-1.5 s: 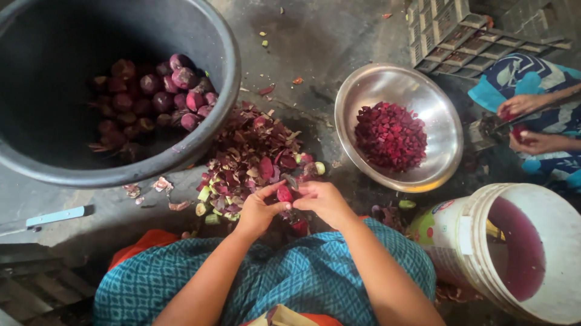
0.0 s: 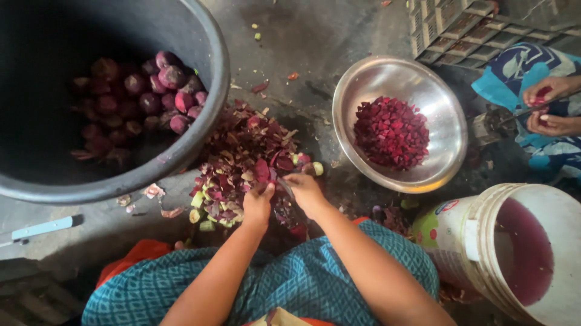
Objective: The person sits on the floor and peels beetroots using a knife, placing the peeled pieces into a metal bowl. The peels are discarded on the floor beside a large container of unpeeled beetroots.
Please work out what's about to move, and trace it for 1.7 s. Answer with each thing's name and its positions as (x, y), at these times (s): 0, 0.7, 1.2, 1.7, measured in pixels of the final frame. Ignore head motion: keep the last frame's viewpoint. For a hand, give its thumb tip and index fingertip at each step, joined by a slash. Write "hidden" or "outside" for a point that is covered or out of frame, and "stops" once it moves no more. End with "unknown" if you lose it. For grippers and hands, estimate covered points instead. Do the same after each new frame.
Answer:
peeled beetroot piece: (271, 184) (288, 195) (284, 194) (275, 190)
left hand: (272, 187)/(270, 184) (278, 206)/(275, 194) (278, 197)/(276, 190) (274, 192)/(272, 190)
right hand: (284, 183)/(279, 184) (293, 202)/(288, 187) (290, 201)/(287, 186) (283, 190)/(279, 185)

